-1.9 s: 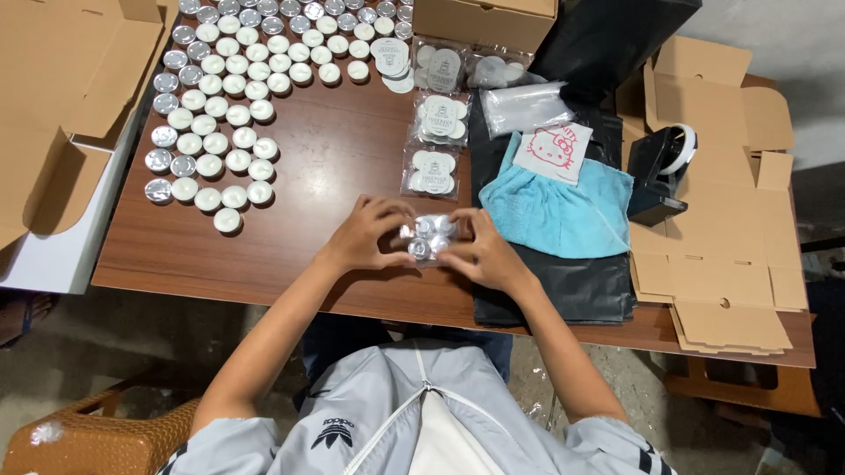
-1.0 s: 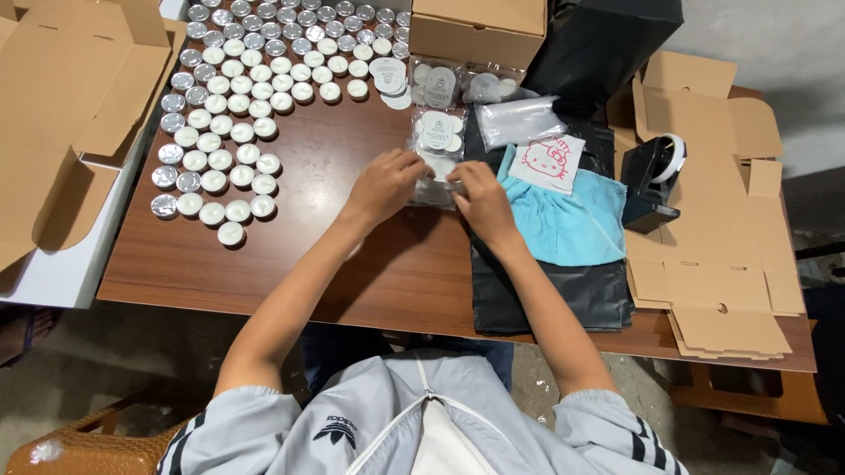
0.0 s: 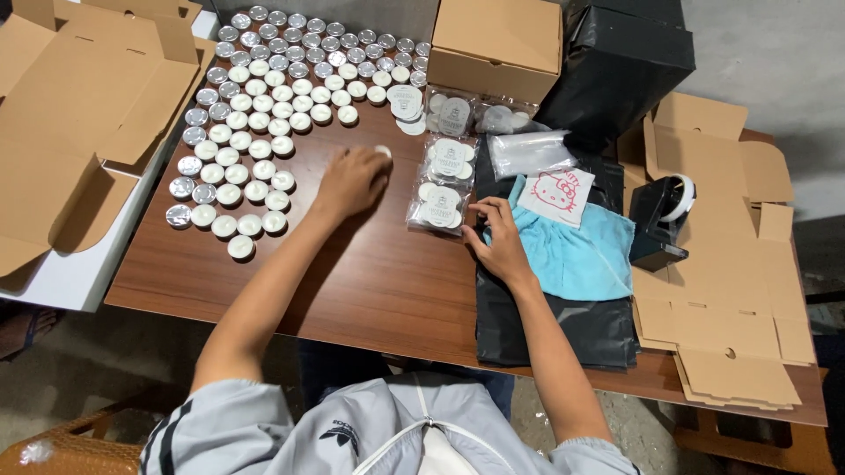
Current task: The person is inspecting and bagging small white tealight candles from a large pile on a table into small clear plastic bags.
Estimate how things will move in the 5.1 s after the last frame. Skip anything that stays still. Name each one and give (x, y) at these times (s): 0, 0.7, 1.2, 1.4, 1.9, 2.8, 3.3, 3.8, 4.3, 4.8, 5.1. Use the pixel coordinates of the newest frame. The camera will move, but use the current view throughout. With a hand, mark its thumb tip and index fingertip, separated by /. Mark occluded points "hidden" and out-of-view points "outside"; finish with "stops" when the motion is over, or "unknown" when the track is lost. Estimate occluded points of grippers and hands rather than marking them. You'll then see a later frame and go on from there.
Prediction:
white tealight candle: (382, 154) (381, 212) (381, 212) (381, 212) (381, 212) (381, 212) (381, 212) (381, 212) hidden hidden hidden
white tealight candle: (347, 115) (351, 173) (353, 212) stops
small clear plastic bag: hidden hidden hidden (530, 151) (525, 155) (605, 139) (485, 227) (456, 203) (450, 204) (444, 187) (443, 201)
left hand: (384, 179)/(387, 163) (357, 173)/(354, 157) (365, 213)/(367, 197) (369, 218)/(367, 203) (369, 216)/(367, 205) (362, 205)/(358, 196) (459, 219)/(450, 181) (452, 188)/(445, 189) (451, 204)/(447, 195) (445, 185)/(445, 178) (449, 188)/(443, 172)
right hand: (463, 226)/(470, 208) (463, 223)/(470, 207) (543, 175)/(547, 159) (575, 155)/(577, 149) (560, 157)/(566, 154) (639, 150)/(662, 137) (496, 209)/(491, 184) (469, 213)/(477, 189) (466, 216)/(470, 193) stops

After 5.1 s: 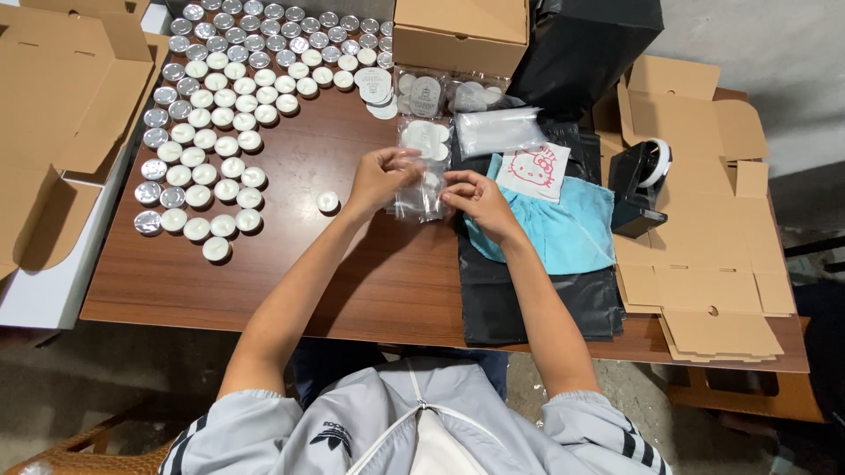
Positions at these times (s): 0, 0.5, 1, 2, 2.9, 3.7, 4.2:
white tealight candle: hidden (360, 199) (439, 222) (503, 227) (515, 220) (512, 227) (512, 228)
left hand: (424, 169)/(418, 153) (355, 213)/(355, 189) (433, 238)/(433, 213) (480, 263)/(471, 238) stops
right hand: (441, 199)/(443, 175) (456, 178)/(468, 160) (532, 214)/(535, 203) (494, 237)/(502, 216) (506, 228)/(511, 212) (502, 239)/(509, 227) (508, 231)/(509, 218)

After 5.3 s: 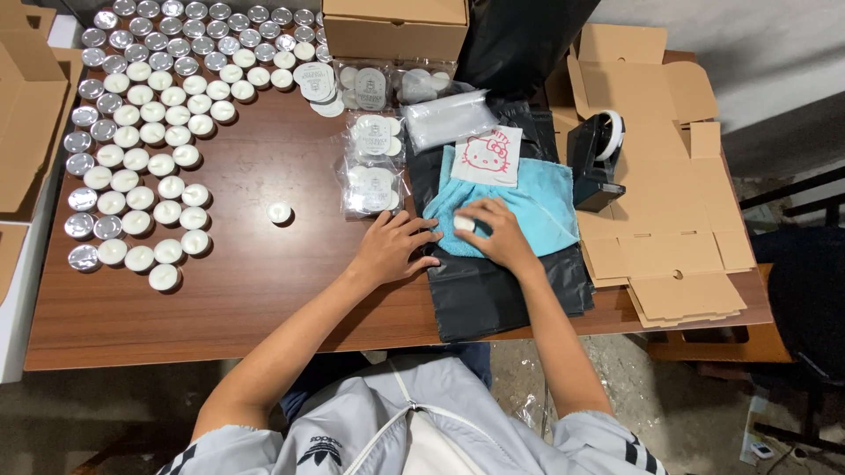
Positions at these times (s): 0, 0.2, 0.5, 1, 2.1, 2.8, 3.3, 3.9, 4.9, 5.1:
white tealight candle: (463, 223) (469, 219) (468, 220) (474, 223) (457, 224) (322, 303) (319, 293) (308, 268) (304, 272) (287, 252)
small clear plastic bag: (372, 168) (372, 168) (372, 168) (372, 168) (320, 198) (317, 241) (322, 227) (308, 238) (330, 254) (325, 255)
left hand: (441, 260)/(434, 239) (441, 259)/(434, 239) (441, 259)/(434, 239) (441, 259)/(436, 239) (338, 240)/(335, 240) (331, 266)/(328, 261) (329, 264)/(326, 258) (330, 269)/(331, 260) (334, 298)/(332, 290) (333, 301)/(334, 292)
right hand: (455, 231)/(456, 213) (461, 226)/(464, 208) (460, 231)/(470, 224) (467, 231)/(468, 209) (461, 227)/(469, 201) (357, 293)/(345, 269) (350, 287)/(343, 263) (348, 266)/(354, 243) (345, 273)/(358, 275) (345, 274)/(352, 253)

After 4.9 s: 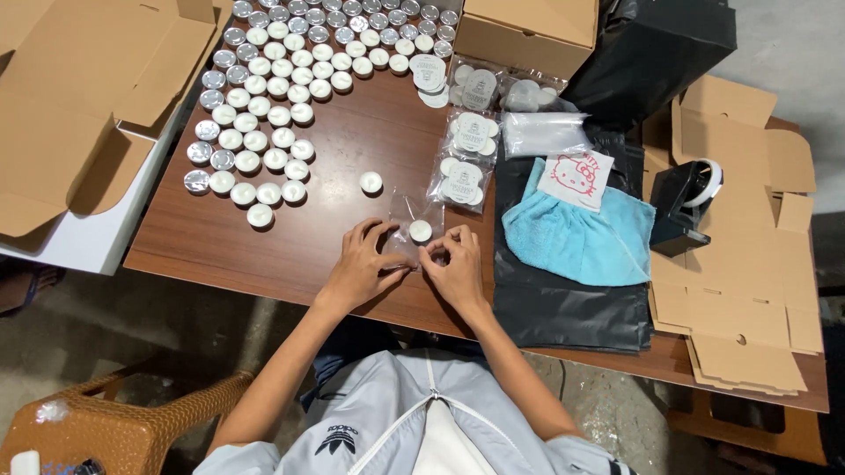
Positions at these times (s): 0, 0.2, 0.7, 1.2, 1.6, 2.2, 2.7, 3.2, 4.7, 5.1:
white tealight candle: (420, 231) (412, 210) (416, 223) (428, 221) (410, 197) stops
white tealight candle: (371, 182) (371, 182) (371, 182) (371, 182) (371, 182) (372, 182) (329, 121) (522, 229) (541, 217) (551, 201)
small clear plastic bag: (415, 228) (410, 228) (409, 248) (412, 250) (415, 240) (384, 223) stops
left hand: (405, 271)/(406, 263) (404, 273)/(407, 265) (398, 257)/(394, 227) (406, 265)/(396, 222) (397, 254)/(390, 208) (367, 200)/(371, 168) (334, 143)/(318, 107) (522, 246)/(524, 215) (523, 247)/(531, 220) (524, 248)/(530, 224)
right hand: (420, 250)/(431, 256) (420, 251)/(431, 234) (411, 235)/(436, 219) (420, 233)/(444, 209) (447, 233)/(467, 216) (539, 238)/(545, 235) (557, 236)/(565, 227) (576, 240)/(581, 225) (536, 225)/(544, 206) (544, 208)/(559, 195)

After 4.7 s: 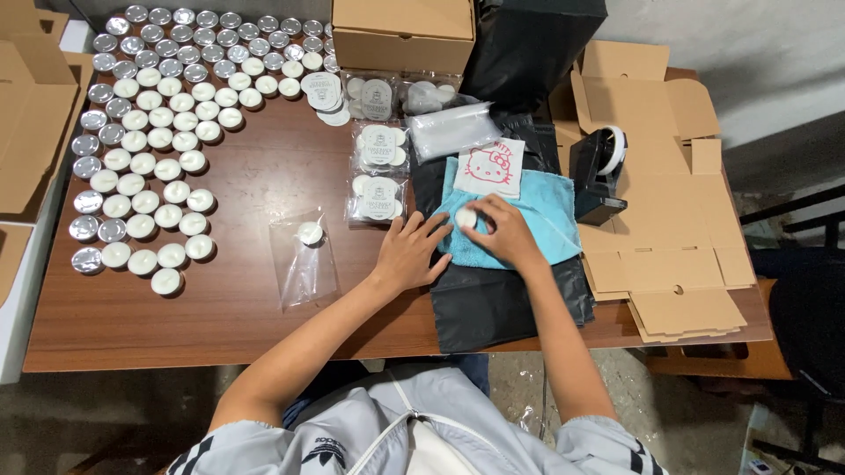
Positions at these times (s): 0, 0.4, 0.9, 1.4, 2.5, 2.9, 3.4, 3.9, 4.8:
white tealight candle: (466, 218) (472, 201) (469, 203) (466, 205) (470, 215) (472, 220) (472, 219) (481, 211) (471, 227)
right hand: (460, 228)/(464, 208) (464, 210)/(476, 194) (461, 213)/(470, 193) (460, 216)/(464, 197) (467, 226)/(472, 205) (469, 229)/(471, 220) (465, 231)/(469, 211) (475, 220)/(476, 203) (468, 239)/(470, 220)

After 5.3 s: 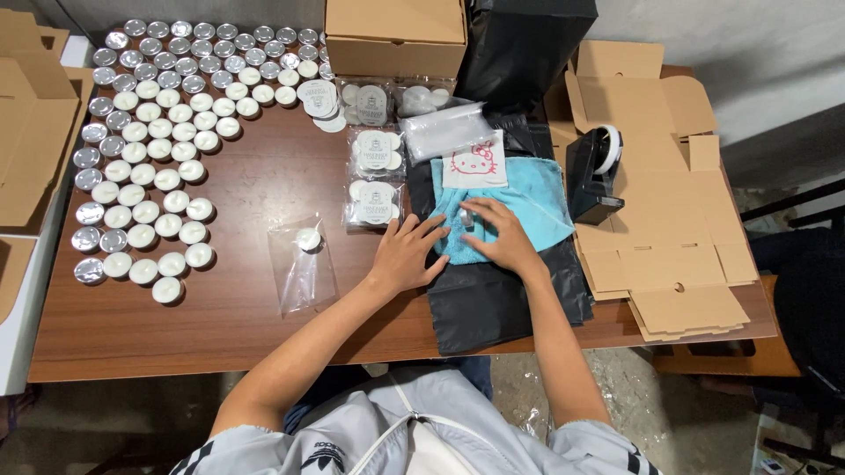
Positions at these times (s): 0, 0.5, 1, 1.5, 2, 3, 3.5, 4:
white tealight candle: (467, 220) (474, 212) (454, 253) (470, 222) (466, 227) (473, 213) (469, 218) (476, 226)
right hand: (464, 237)/(459, 205) (468, 222)/(475, 202) (463, 252)/(457, 225) (465, 228)/(466, 209) (470, 239)/(461, 209) (471, 227)/(476, 196) (464, 229)/(462, 206) (471, 236)/(475, 215)

